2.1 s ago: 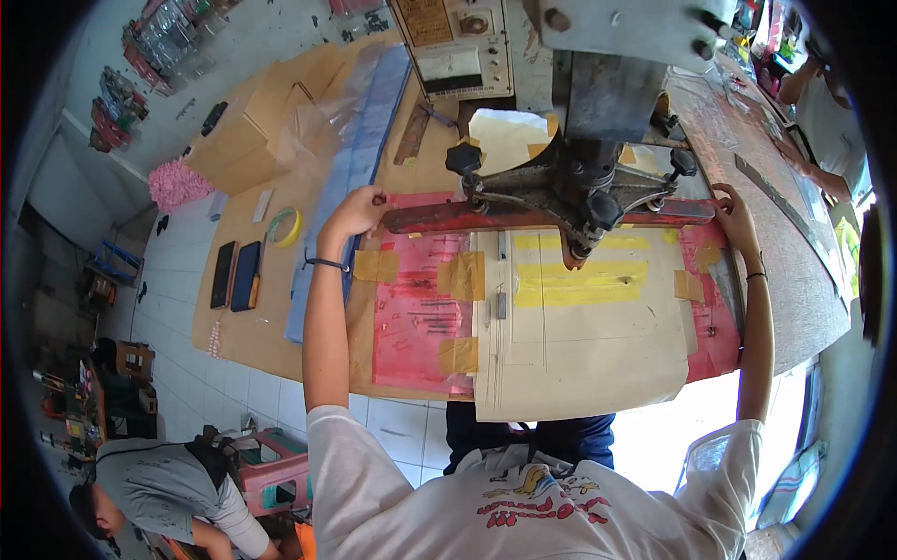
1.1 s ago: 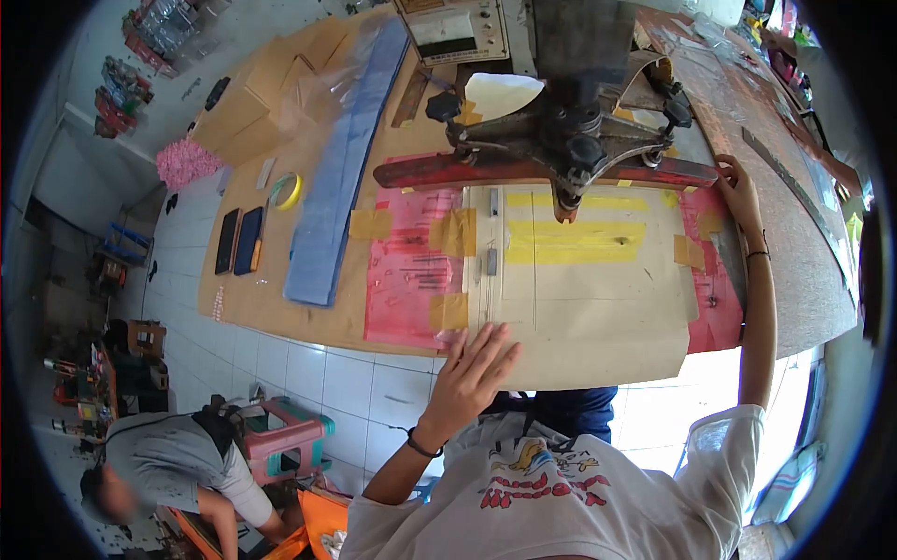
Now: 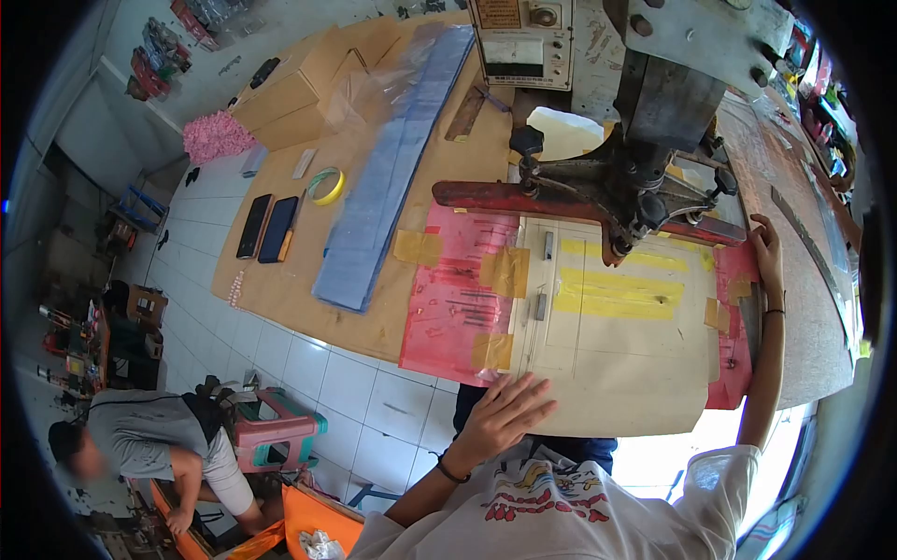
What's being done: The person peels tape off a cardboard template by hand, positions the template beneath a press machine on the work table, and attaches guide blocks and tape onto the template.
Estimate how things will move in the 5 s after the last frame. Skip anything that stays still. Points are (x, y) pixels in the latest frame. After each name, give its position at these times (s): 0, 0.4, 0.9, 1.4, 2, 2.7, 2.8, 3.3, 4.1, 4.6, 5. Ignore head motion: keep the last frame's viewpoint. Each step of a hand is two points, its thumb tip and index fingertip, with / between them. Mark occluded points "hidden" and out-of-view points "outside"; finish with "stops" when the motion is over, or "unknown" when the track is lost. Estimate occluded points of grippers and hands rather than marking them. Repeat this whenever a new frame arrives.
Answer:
left hand: (524, 420)/(555, 403) (529, 421)/(554, 401) (524, 426)/(552, 404) (527, 425)/(549, 407) (543, 334)/(529, 272) (559, 303)/(555, 242) (559, 301)/(556, 240) (558, 296)/(555, 237) stops
right hand: (751, 233)/(751, 219) (753, 229)/(750, 220) (753, 231)/(753, 223) (742, 237)/(745, 230) stops

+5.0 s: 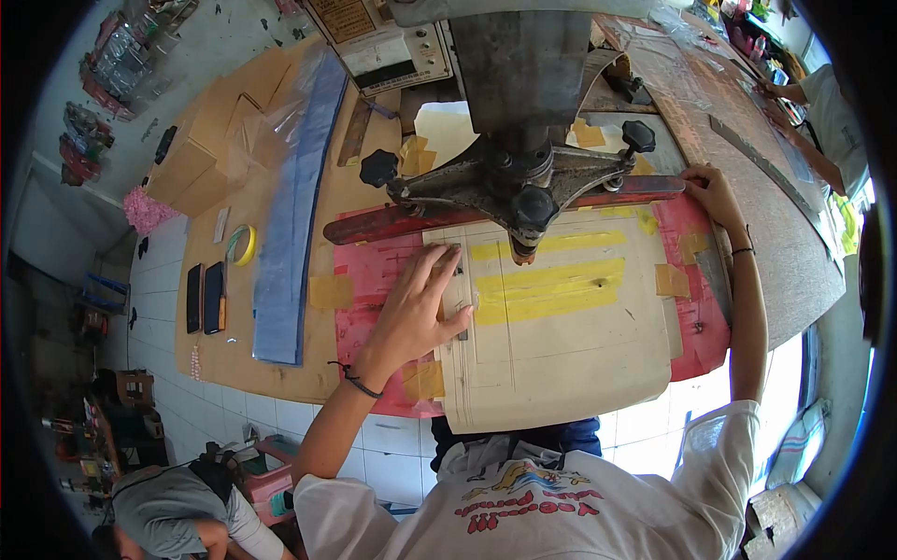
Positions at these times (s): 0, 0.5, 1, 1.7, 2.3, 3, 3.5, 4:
left hand: (466, 309)/(458, 249) (465, 307)/(456, 250) (472, 312)/(455, 251) (471, 313)/(458, 251) (472, 314)/(450, 251) (461, 326)/(441, 262) (408, 355)/(367, 304) (435, 355)/(406, 299)

